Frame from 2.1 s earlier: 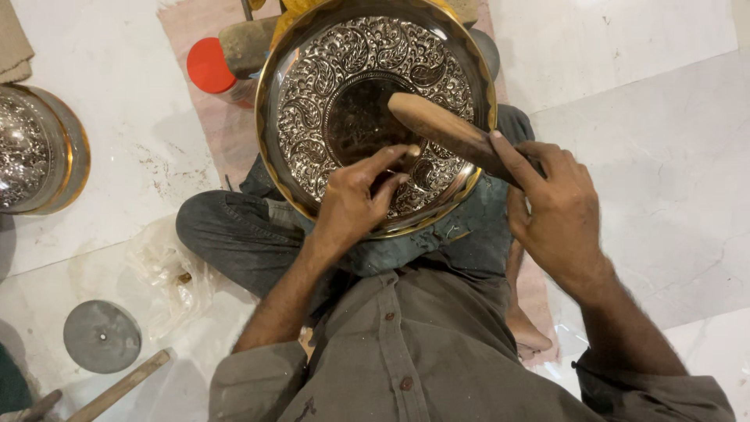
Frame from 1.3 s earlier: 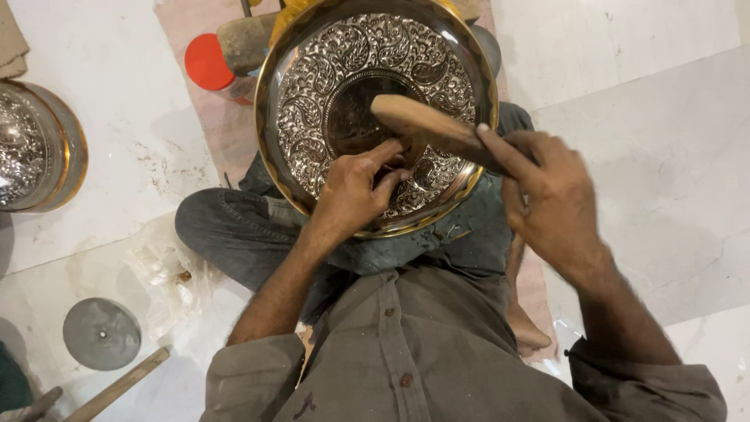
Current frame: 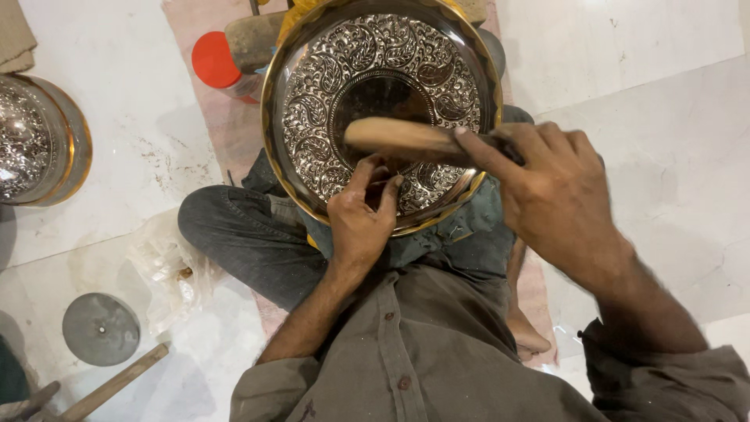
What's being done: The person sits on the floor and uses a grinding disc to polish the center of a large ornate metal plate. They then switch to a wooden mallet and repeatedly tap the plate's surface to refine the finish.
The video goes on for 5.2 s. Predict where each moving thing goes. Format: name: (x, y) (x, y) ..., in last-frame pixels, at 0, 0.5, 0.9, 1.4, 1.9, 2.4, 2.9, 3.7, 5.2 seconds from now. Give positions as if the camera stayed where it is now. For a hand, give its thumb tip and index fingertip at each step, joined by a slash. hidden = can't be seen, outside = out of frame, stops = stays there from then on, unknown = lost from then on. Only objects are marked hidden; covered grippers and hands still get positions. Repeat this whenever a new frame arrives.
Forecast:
flat wooden mallet: (443, 143) (457, 144) (461, 130) (446, 137) (461, 128) (457, 138) (447, 144) (450, 122) (454, 142)
small metal chisel: (380, 171) (408, 156) (399, 163) (384, 165) (401, 157) (392, 165) (387, 169) (396, 159) (395, 165)
left hand: (398, 179)/(387, 152) (405, 181)/(414, 145) (404, 178)/(412, 144) (396, 180)/(394, 146) (401, 178)/(406, 145) (400, 177)/(400, 142) (397, 181)/(391, 152) stops
right hand: (499, 170)/(467, 136) (515, 179)/(488, 139) (507, 178)/(494, 127) (501, 160)/(471, 127) (514, 174)/(498, 121) (513, 178)/(483, 133) (513, 176)/(477, 137) (497, 169)/(484, 113) (512, 167)/(481, 133)

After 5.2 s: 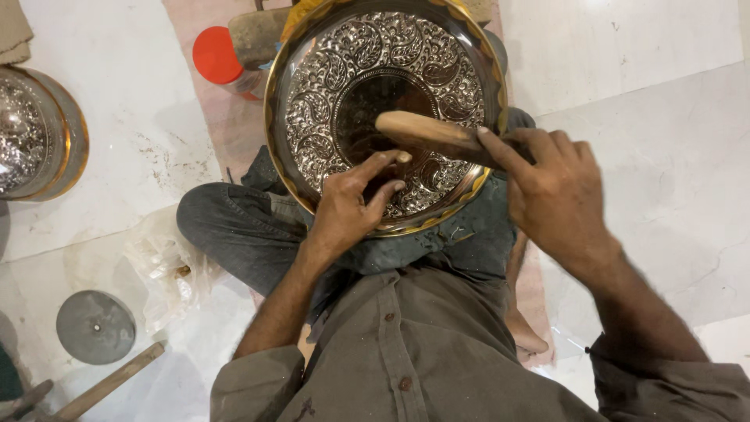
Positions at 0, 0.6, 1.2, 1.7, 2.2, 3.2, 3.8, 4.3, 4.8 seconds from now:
flat wooden mallet: (457, 142) (450, 128) (430, 116) (453, 143) (451, 136) (454, 137) (445, 117) (451, 139) (462, 138)
small metal chisel: (397, 164) (402, 164) (381, 163) (391, 170) (391, 169) (396, 163) (393, 162) (377, 177) (372, 183)
left hand: (399, 182)/(398, 148) (398, 179)/(406, 150) (392, 181)/(381, 152) (395, 182)/(401, 153) (394, 186)/(400, 151) (394, 184)/(395, 150) (393, 182)/(397, 149) (391, 185)/(383, 156) (390, 185)/(375, 161)
right hand: (514, 168)/(484, 133) (506, 169)/(486, 121) (494, 152)/(473, 109) (518, 177)/(485, 139) (515, 163)/(484, 127) (519, 171)/(484, 127) (493, 160)/(480, 104) (492, 153)/(455, 128) (484, 151)/(448, 128)

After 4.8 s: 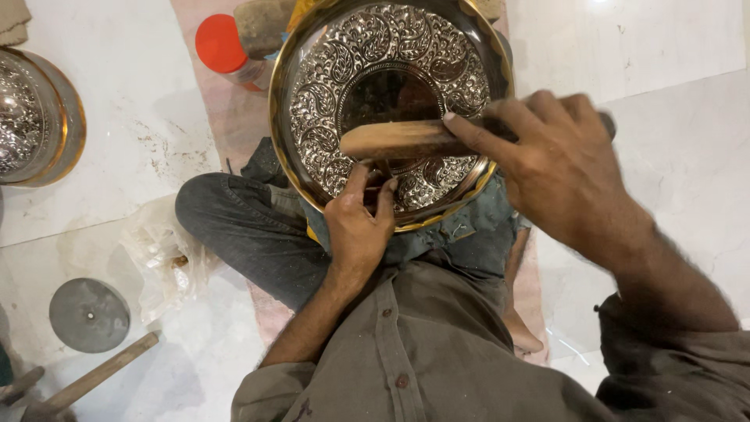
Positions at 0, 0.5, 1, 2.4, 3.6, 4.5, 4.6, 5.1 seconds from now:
flat wooden mallet: (466, 136) (468, 138) (504, 99) (531, 141) (546, 218) (577, 155) (528, 165) (539, 205)
small metal chisel: (374, 178) (368, 186) (307, 145) (445, 127) (477, 164) (468, 135) (466, 139) (468, 164)
left hand: (392, 181)/(378, 157) (388, 186)/(371, 169) (335, 152)/(318, 132) (442, 154)/(456, 112) (449, 159)/(491, 158) (450, 150)/(479, 123) (451, 152)/(477, 124) (442, 163)/(475, 156)
right hand: (487, 150)/(452, 126) (477, 161)/(441, 130) (518, 152)/(533, 98) (530, 201)/(560, 145) (527, 247)/(564, 214) (556, 213)/(594, 159) (552, 218)/(557, 167) (534, 238)/(566, 200)

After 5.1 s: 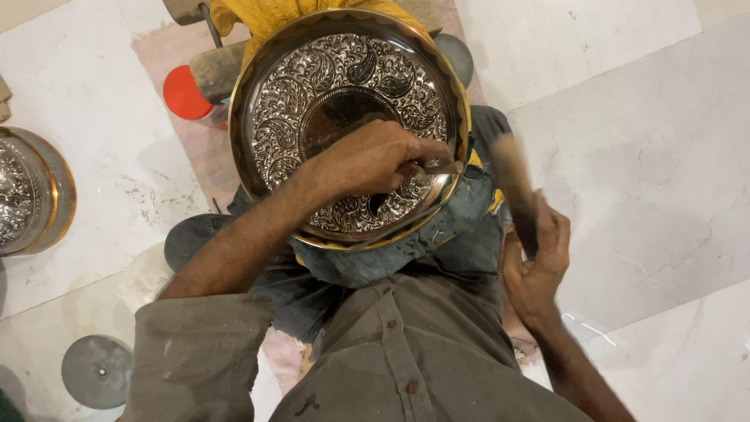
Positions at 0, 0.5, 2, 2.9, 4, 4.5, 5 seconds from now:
flat wooden mallet: (518, 197) (497, 175) (520, 211) (495, 168) (504, 167) (520, 174) (515, 178)
small metal chisel: (442, 169) (437, 152) (443, 166) (433, 152) (441, 154) (438, 157) (435, 156)
left hand: (416, 172)/(446, 160) (420, 166)/(444, 137) (420, 171)/(448, 164) (419, 165)/(443, 140) (421, 165)/(442, 147) stops
right hand: (519, 230)/(542, 189) (525, 225)/(521, 177) (513, 242)/(541, 202) (525, 216)/(524, 169) (535, 216)/(531, 166) (527, 217)/(546, 165) (521, 230)/(538, 175)

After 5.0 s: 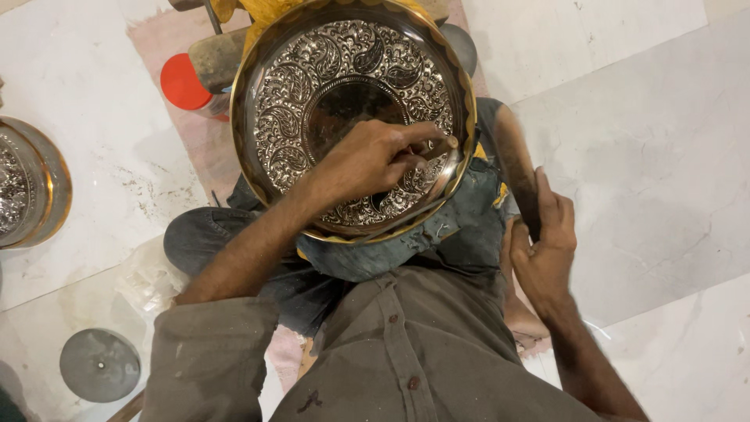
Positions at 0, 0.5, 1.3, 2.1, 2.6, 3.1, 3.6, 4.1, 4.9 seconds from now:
flat wooden mallet: (519, 171) (540, 149) (527, 218) (507, 192) (495, 158) (509, 157) (495, 178) (510, 139) (489, 176)
small metal chisel: (438, 149) (436, 144) (451, 177) (447, 154) (430, 143) (437, 149) (441, 164) (424, 144) (431, 162)
left hand: (422, 163)/(447, 140) (421, 161)/(438, 136) (416, 173)/(461, 168) (419, 164)/(454, 147) (416, 162)/(433, 127) (416, 163)/(440, 139) (417, 165)/(455, 155) (415, 165)/(429, 131) (414, 173)/(442, 147)
right hand: (524, 224)/(542, 169) (536, 201)/(558, 143) (505, 239)/(541, 208) (506, 236)/(526, 187) (532, 208)/(526, 160) (520, 204)/(527, 157) (514, 226)/(522, 183) (539, 188)/(539, 130) (517, 221)/(518, 177)

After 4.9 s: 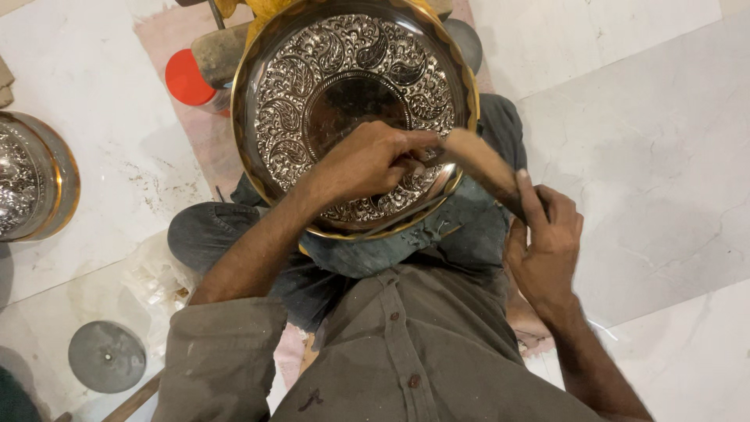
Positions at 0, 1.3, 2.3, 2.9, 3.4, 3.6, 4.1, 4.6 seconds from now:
flat wooden mallet: (492, 173) (546, 187) (497, 179) (525, 137) (519, 166) (531, 160) (498, 136) (489, 156)
small metal chisel: (434, 158) (449, 166) (437, 149) (425, 145) (440, 157) (439, 154) (419, 143) (426, 154)
left hand: (416, 169)/(445, 144) (419, 168)/(456, 155) (416, 166)/(444, 138) (413, 164)/(431, 132) (405, 167)/(446, 139) (412, 166)/(445, 138) (410, 163)/(419, 127) (417, 169)/(434, 140)
right hand: (521, 219)/(522, 174) (515, 226)/(556, 182) (507, 227)/(516, 177) (532, 189)/(550, 130) (521, 212)/(536, 162) (522, 207)/(544, 153) (525, 178)/(507, 128) (529, 198)/(516, 152)

